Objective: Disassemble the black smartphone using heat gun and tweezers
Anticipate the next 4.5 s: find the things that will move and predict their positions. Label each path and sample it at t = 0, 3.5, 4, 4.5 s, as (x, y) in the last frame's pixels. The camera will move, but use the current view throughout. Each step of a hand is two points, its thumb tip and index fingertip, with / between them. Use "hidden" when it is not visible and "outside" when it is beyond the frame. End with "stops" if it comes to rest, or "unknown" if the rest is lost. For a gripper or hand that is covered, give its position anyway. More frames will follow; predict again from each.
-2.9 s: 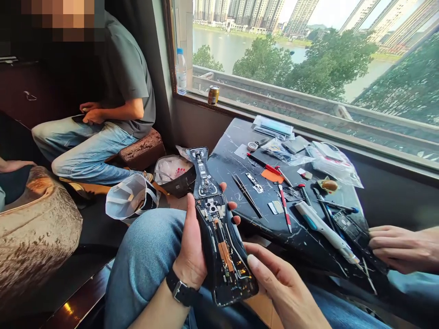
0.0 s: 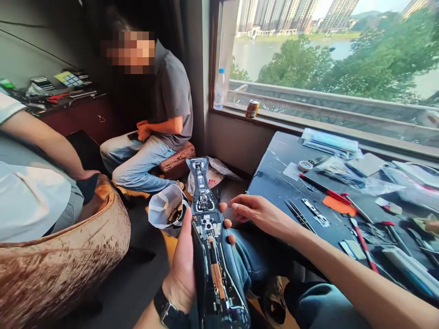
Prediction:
opened black smartphone: hidden (282, 323) (287, 319) (292, 327)

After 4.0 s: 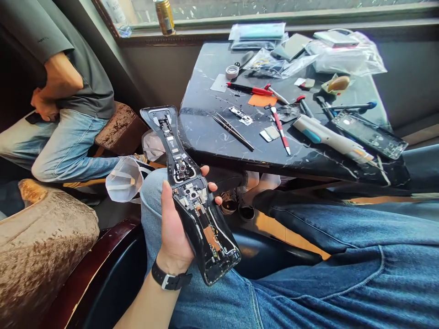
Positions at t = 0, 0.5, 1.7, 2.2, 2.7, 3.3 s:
opened black smartphone: (196, 206) (198, 209) (199, 216) (210, 219) (208, 218) (180, 219)
green and black cutting pliers: hidden (273, 285) (255, 282) (263, 287) (271, 277) (241, 262)
left hand: (168, 180)/(204, 170) (169, 179)/(206, 170) (163, 183)/(207, 172) (183, 185)/(223, 179) (181, 184)/(220, 178) (119, 210)/(174, 172)

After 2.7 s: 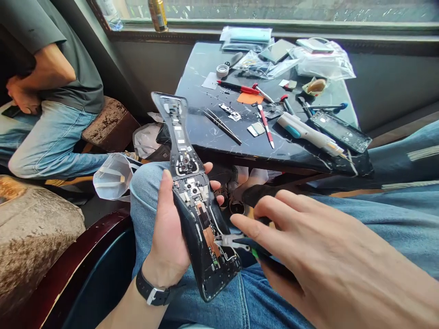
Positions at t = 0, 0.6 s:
opened black smartphone: (196, 203) (167, 197)
green and black cutting pliers: (251, 250) (226, 241)
left hand: (170, 171)/(208, 165) (107, 187)/(161, 151)
right hand: (252, 245)/(241, 234) (230, 246)/(221, 222)

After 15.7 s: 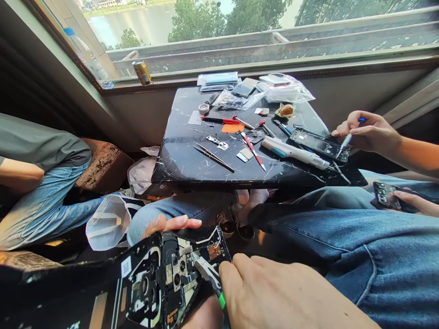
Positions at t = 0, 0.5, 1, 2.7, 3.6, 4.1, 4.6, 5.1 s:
opened black smartphone: (177, 274) (177, 261) (176, 241) (174, 148) (212, 155) (211, 154) (211, 154) (215, 156)
green and black cutting pliers: (219, 292) (221, 282) (241, 254) hidden (174, 161) stops
blue-handled metal pry tool: (283, 128) (283, 128) (283, 128) (283, 128) (283, 128) (283, 128) (287, 122) (287, 76)
right hand: (347, 118)/(352, 139) (342, 123)/(339, 131) (297, 164)/(289, 164) (237, 117)/(238, 112) (287, 128)/(288, 124) (285, 129)/(285, 126) (278, 128)/(279, 125) (281, 81)/(277, 81)

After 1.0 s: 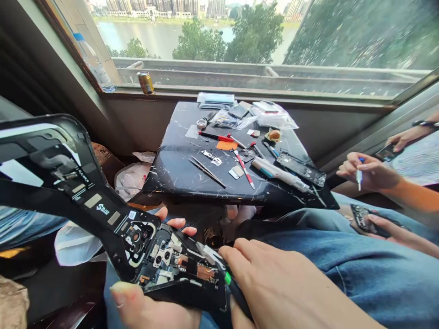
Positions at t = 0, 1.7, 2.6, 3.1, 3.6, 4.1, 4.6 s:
opened black smartphone: (163, 259) (170, 160) (205, 169) (204, 169) (204, 168) (208, 171) (204, 171)
green and black cutting pliers: (225, 272) hidden (167, 171) stops
blue-handled metal pry tool: (270, 149) (270, 149) (270, 149) (270, 149) (274, 146) (274, 113) (224, 104)
left hand: (120, 258)/(158, 211) (146, 137)/(175, 137) (192, 151)/(211, 150) unknown
right hand: (280, 188)/(274, 186) (231, 137)/(232, 133) (273, 151)/(275, 147) (272, 151)/(272, 148) (266, 150)/(267, 147) (270, 114)/(267, 113) (227, 128)/(220, 132)

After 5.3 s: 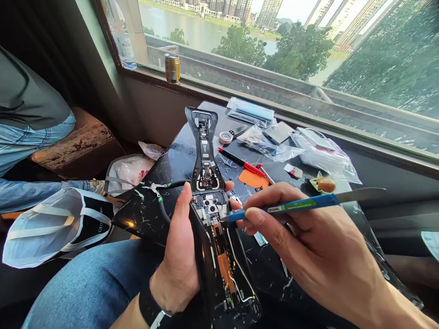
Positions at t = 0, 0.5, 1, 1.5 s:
blue-handled metal pry tool: (295, 206) (289, 205) (288, 200) (290, 206)

